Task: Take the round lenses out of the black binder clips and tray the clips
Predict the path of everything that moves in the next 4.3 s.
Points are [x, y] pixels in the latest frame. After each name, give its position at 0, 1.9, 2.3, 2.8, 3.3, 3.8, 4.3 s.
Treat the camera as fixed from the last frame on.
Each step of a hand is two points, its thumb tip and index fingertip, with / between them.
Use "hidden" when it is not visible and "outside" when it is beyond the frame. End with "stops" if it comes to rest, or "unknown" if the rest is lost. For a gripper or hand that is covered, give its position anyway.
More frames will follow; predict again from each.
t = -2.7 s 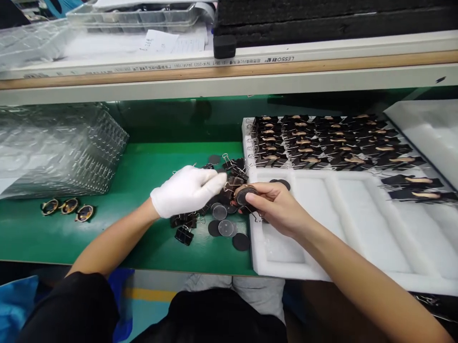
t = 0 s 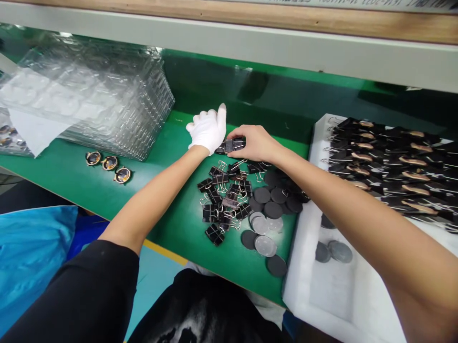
rose-gold watch case: [231, 146] outside hidden hidden hidden hidden hidden
black binder clip: [239, 144] outside outside outside outside outside outside
black binder clip: [223, 148] outside outside hidden hidden hidden hidden
right hand: [248, 155]/[243, 144] outside outside outside outside outside outside

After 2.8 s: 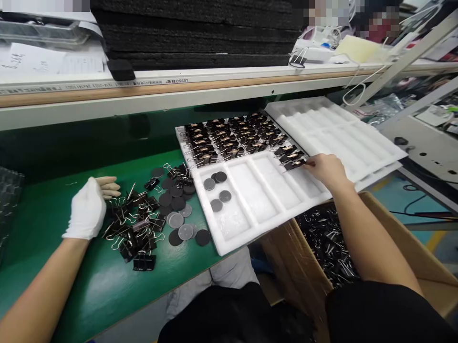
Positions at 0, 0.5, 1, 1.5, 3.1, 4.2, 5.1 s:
rose-gold watch case: hidden hidden hidden hidden [20, 308] [135, 223] [184, 199]
dark round disc: hidden hidden hidden hidden hidden [181, 213] [185, 198]

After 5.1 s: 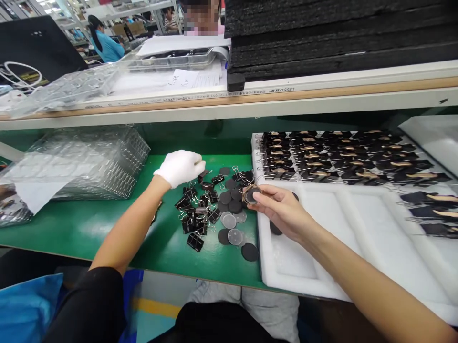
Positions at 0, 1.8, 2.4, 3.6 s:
rose-gold watch case: [251, 195] [288, 175] [250, 201] [270, 208]
dark round disc: [253, 195] [290, 174] [251, 204] [270, 208]
black binder clip: [201, 175] [279, 183] [248, 210] [283, 209]
black binder clip: hidden hidden [238, 183] [259, 209]
left hand: [225, 167]/[214, 174] [232, 169]/[222, 176] [242, 174]/[235, 187] [260, 210]/[238, 214]
right hand: [269, 194]/[264, 193] [300, 171]/[299, 174] [268, 201]/[260, 198] [280, 218]/[272, 204]

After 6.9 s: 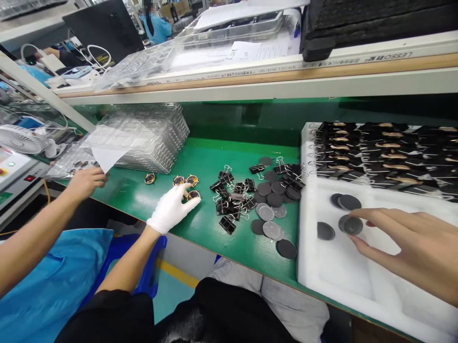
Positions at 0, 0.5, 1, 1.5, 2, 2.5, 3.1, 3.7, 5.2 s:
rose-gold watch case: [192, 196] [190, 181] [298, 167] [306, 183] [302, 189] [313, 203] [318, 175] [319, 177] [309, 188]
dark round disc: [353, 225] [302, 210] [298, 181] [309, 184] [303, 190] [317, 205] [320, 175] [320, 177] [310, 190]
black binder clip: hidden hidden hidden hidden [248, 157] [298, 192] [300, 174] [303, 178] [314, 203]
left hand: [214, 199]/[208, 185] [211, 178]/[209, 177] [318, 171]/[320, 160] [280, 166]/[269, 165] [270, 155]/[256, 161] [303, 190]/[274, 183] [306, 178]/[276, 179] [310, 181]/[283, 184] [312, 188]/[282, 186]
right hand: [371, 238]/[371, 223] [325, 218]/[315, 205] [321, 188]/[332, 175] [328, 186]/[322, 186] [321, 192]/[313, 187] [331, 210]/[324, 202] [343, 178]/[335, 177] [340, 178]/[332, 179] [330, 192]/[319, 191]

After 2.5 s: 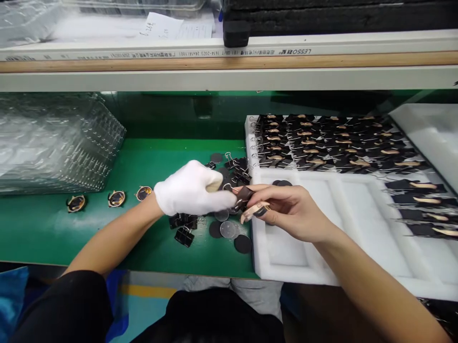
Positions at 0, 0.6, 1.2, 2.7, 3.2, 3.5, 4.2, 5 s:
rose-gold watch case: [256, 210] [259, 175] [261, 178] [252, 192] [271, 185] [269, 201] [265, 187] outside
dark round disc: [260, 212] [261, 176] [261, 178] [254, 194] [272, 184] [269, 200] [262, 186] hidden
black binder clip: [243, 197] [243, 178] [247, 180] [259, 206] [287, 189] [283, 200] [278, 190] outside
black binder clip: hidden hidden hidden [231, 186] [246, 185] [267, 203] [267, 196] [455, 231]
left hand: [248, 194]/[218, 192] [248, 181]/[220, 188] [254, 183]/[228, 191] [256, 189]/[229, 192] [252, 188]/[224, 193] [260, 204]/[234, 210] [265, 188]/[249, 202] [256, 212]/[260, 196]
right hand: [272, 214]/[266, 206] [280, 176]/[274, 175] [277, 177]/[272, 177] [270, 194]/[262, 192] [278, 192]/[280, 194] [276, 215]/[277, 211] [276, 204]/[282, 172] outside

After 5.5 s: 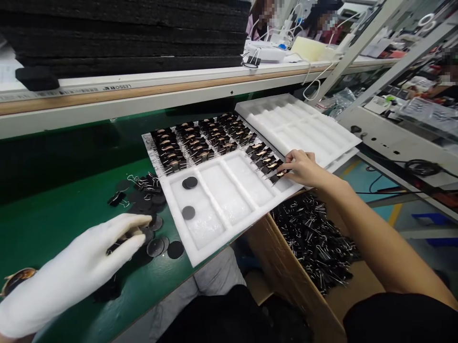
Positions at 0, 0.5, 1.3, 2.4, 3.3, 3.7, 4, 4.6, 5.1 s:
rose-gold watch case: [281, 174] [276, 185] [276, 185] [276, 185] [276, 185] [276, 185] [276, 185] [276, 185] hidden
rose-gold watch case: hidden hidden [1, 324] [144, 218] [143, 228] [154, 231] [151, 220] [156, 194] [170, 180]
dark round disc: [190, 183] [190, 183] [186, 222] [153, 217] [156, 222] [164, 228] [165, 217] [166, 192] [182, 176]
black binder clip: [275, 178] hidden hidden [250, 194] stops
black binder clip: hidden hidden hidden hidden [134, 218] [142, 229] [141, 222] [145, 205] [169, 193]
left hand: [157, 240]/[165, 223] [24, 287]/[9, 252] [75, 284]/[59, 277] [149, 220]/[139, 190] [142, 202]/[125, 232] [168, 229]/[125, 246] [157, 224]/[125, 238] [156, 211]/[134, 230] [124, 202]/[113, 228]
right hand: [301, 174]/[295, 174] [279, 177]/[274, 175] [180, 230]/[188, 218] [157, 210]/[159, 202] [159, 219]/[160, 210] [168, 231]/[165, 222] [164, 210]/[165, 205] [168, 187]/[169, 183] [177, 172]/[183, 174]

